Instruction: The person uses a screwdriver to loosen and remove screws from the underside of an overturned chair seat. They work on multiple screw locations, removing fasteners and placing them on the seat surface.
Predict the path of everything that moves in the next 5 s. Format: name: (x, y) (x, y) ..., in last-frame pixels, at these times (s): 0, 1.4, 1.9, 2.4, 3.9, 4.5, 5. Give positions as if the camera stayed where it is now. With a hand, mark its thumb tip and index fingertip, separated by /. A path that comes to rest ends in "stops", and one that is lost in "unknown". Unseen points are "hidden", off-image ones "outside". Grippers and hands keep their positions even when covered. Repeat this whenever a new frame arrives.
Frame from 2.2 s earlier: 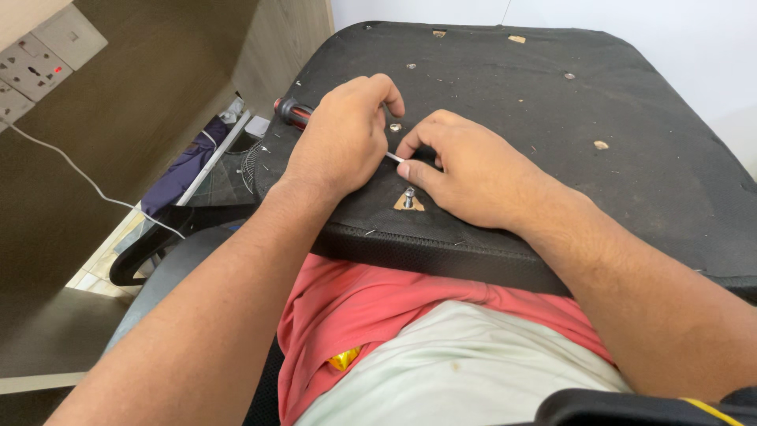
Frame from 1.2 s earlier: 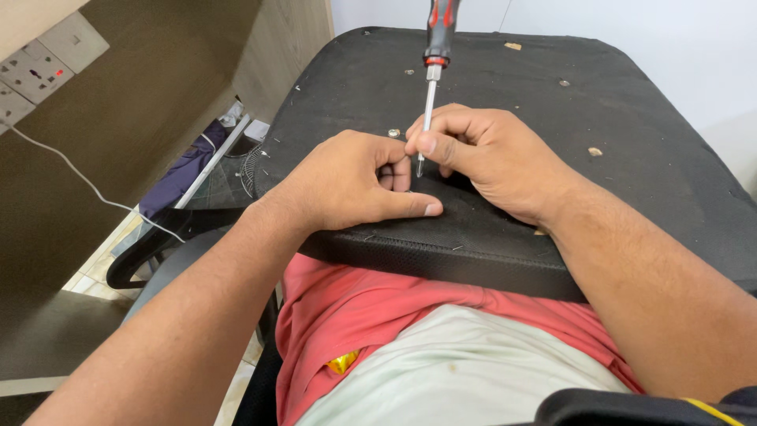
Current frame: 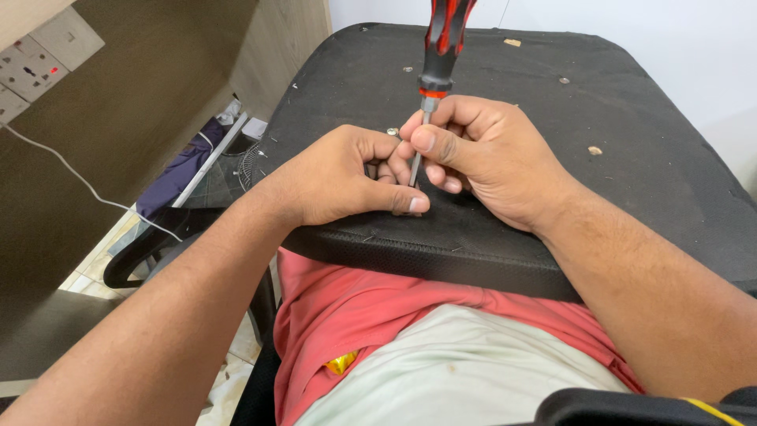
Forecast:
red and black screwdriver: (436, 80) (432, 85) (420, 89) (440, 89) (439, 86) (431, 93) (440, 92)
left hand: (422, 207)/(406, 195) (422, 211)/(408, 201) (426, 207)/(411, 204) (421, 208)/(401, 205) (421, 189)/(400, 201) (427, 212)/(398, 214) (427, 197)/(398, 217)
right hand: (422, 130)/(409, 133) (413, 143)/(400, 155) (413, 154)/(402, 146) (415, 149)/(408, 149) (423, 147)/(407, 150) (421, 151)/(409, 153) (425, 144)/(425, 159)

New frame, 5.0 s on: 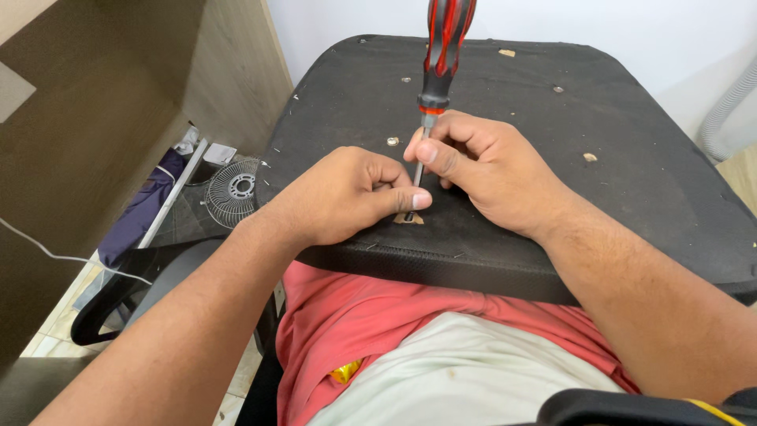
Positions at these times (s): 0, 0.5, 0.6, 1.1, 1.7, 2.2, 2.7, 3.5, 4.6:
red and black screwdriver: (434, 97) (395, 117) (422, 98) (433, 95) (425, 100) (429, 104) (435, 99) (424, 100) (424, 98)
left hand: (426, 200)/(398, 220) (426, 220)/(400, 210) (426, 224)/(394, 212) (421, 219)/(395, 214) (425, 203)/(399, 208) (429, 225)/(387, 202) (414, 215)/(400, 198) (419, 214)/(393, 197) (423, 211)/(388, 201)
right hand: (422, 148)/(422, 162) (416, 158)/(413, 159) (419, 145)/(412, 152) (419, 146)/(408, 151) (421, 156)/(410, 166) (408, 158)/(413, 163) (413, 155)/(410, 156) (409, 157)/(417, 161) (410, 159)/(408, 165)

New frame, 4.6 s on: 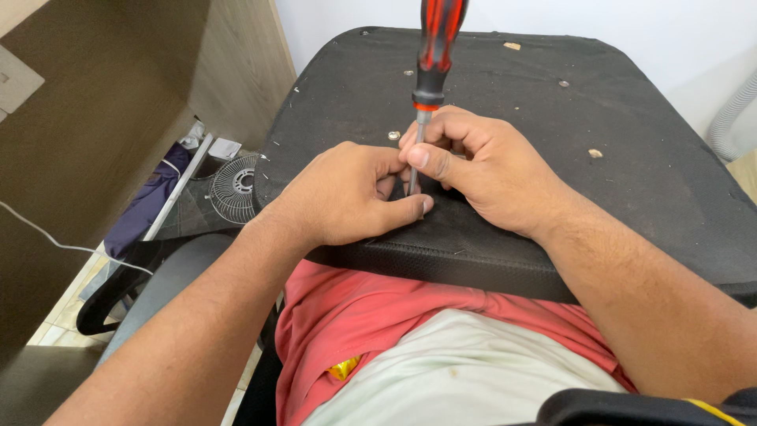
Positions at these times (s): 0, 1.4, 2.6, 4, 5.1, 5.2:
red and black screwdriver: (429, 92) (423, 100) (423, 101) (434, 104) (416, 106) (418, 107)
left hand: (427, 208)/(391, 197) (427, 211)/(380, 210) (450, 198)/(415, 198) (402, 165)/(406, 169) (387, 150)/(399, 142) (388, 150)/(399, 145)
right hand: (415, 155)/(412, 161) (420, 155)/(395, 151) (418, 150)/(416, 166) (413, 159)/(411, 155) (412, 171)/(407, 164) (412, 171)/(403, 163)

